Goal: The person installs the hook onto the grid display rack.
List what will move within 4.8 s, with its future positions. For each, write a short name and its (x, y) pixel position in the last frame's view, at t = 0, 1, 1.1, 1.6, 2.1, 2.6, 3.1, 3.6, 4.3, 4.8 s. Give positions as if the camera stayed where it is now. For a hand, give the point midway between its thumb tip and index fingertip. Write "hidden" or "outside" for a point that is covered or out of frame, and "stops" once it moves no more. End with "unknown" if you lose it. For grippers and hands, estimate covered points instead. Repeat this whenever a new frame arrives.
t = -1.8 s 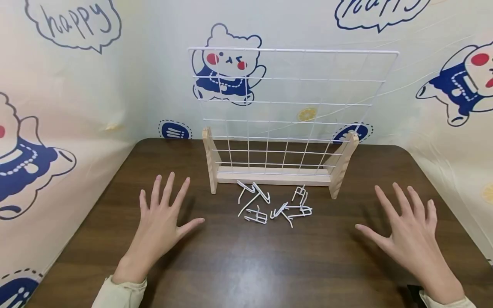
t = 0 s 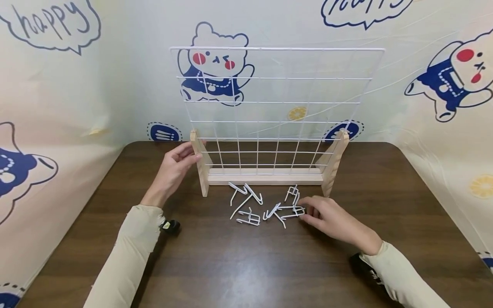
long white wire hook: (296, 210) (300, 220) (301, 220) (299, 221) (300, 214) (303, 212) (307, 207) (312, 201) (319, 187) (326, 178)
right hand: (291, 212) (291, 223) (290, 222) (295, 225) (295, 217) (297, 214) (299, 206) (306, 200) (313, 185) (320, 174)

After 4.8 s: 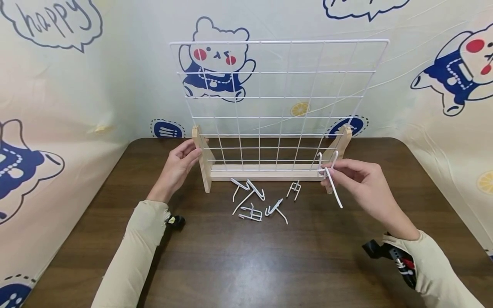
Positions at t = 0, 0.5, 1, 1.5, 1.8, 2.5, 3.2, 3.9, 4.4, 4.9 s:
long white wire hook: (328, 174) (334, 157) (342, 142) (350, 121) (356, 107) (358, 89) (359, 97) stops
right hand: (322, 171) (329, 155) (336, 141) (343, 120) (347, 106) (351, 89) (347, 107) (335, 142) (322, 152) (308, 165)

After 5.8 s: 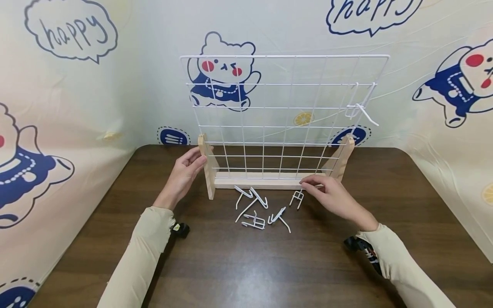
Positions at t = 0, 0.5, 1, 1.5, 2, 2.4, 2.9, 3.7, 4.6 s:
short white wire hook: (298, 198) (298, 198) (298, 205) (298, 209) (296, 207) (296, 207) (298, 204) (302, 195) (305, 179)
right hand: (294, 185) (286, 196) (290, 206) (292, 214) (292, 213) (292, 213) (293, 209) (297, 198) (300, 184)

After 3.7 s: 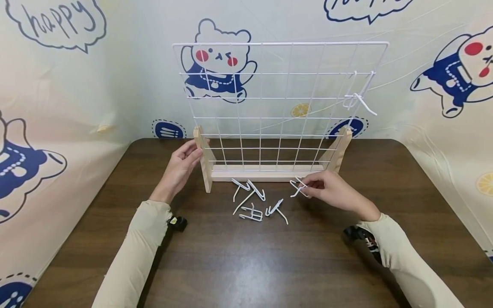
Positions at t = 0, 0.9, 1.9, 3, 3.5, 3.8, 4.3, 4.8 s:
short white wire hook: (300, 187) (302, 172) (297, 156) (299, 129) (300, 114) (300, 107) (302, 90) (302, 85)
right hand: (294, 191) (297, 176) (292, 156) (290, 130) (292, 114) (291, 108) (292, 91) (291, 86)

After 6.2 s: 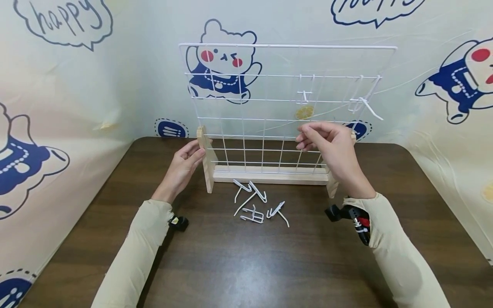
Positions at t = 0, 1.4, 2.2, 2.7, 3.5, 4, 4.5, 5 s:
right hand: (294, 129) (271, 185) (273, 211) (271, 211) (274, 210) (274, 207) (278, 206) (279, 202)

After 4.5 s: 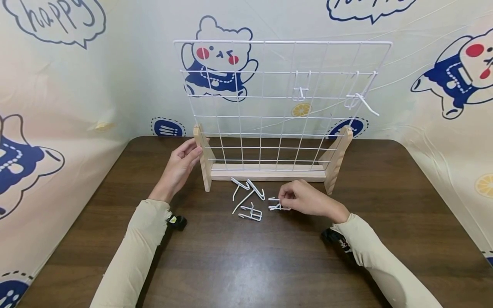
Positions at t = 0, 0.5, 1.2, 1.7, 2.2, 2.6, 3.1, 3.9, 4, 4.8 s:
medium white wire hook: (278, 204) (279, 200) (275, 188) (272, 190) (272, 182) (272, 173) (266, 158) (263, 140) (262, 138) (246, 116)
right hand: (276, 204) (277, 200) (270, 187) (268, 187) (269, 179) (269, 171) (263, 156) (261, 138) (259, 137) (243, 115)

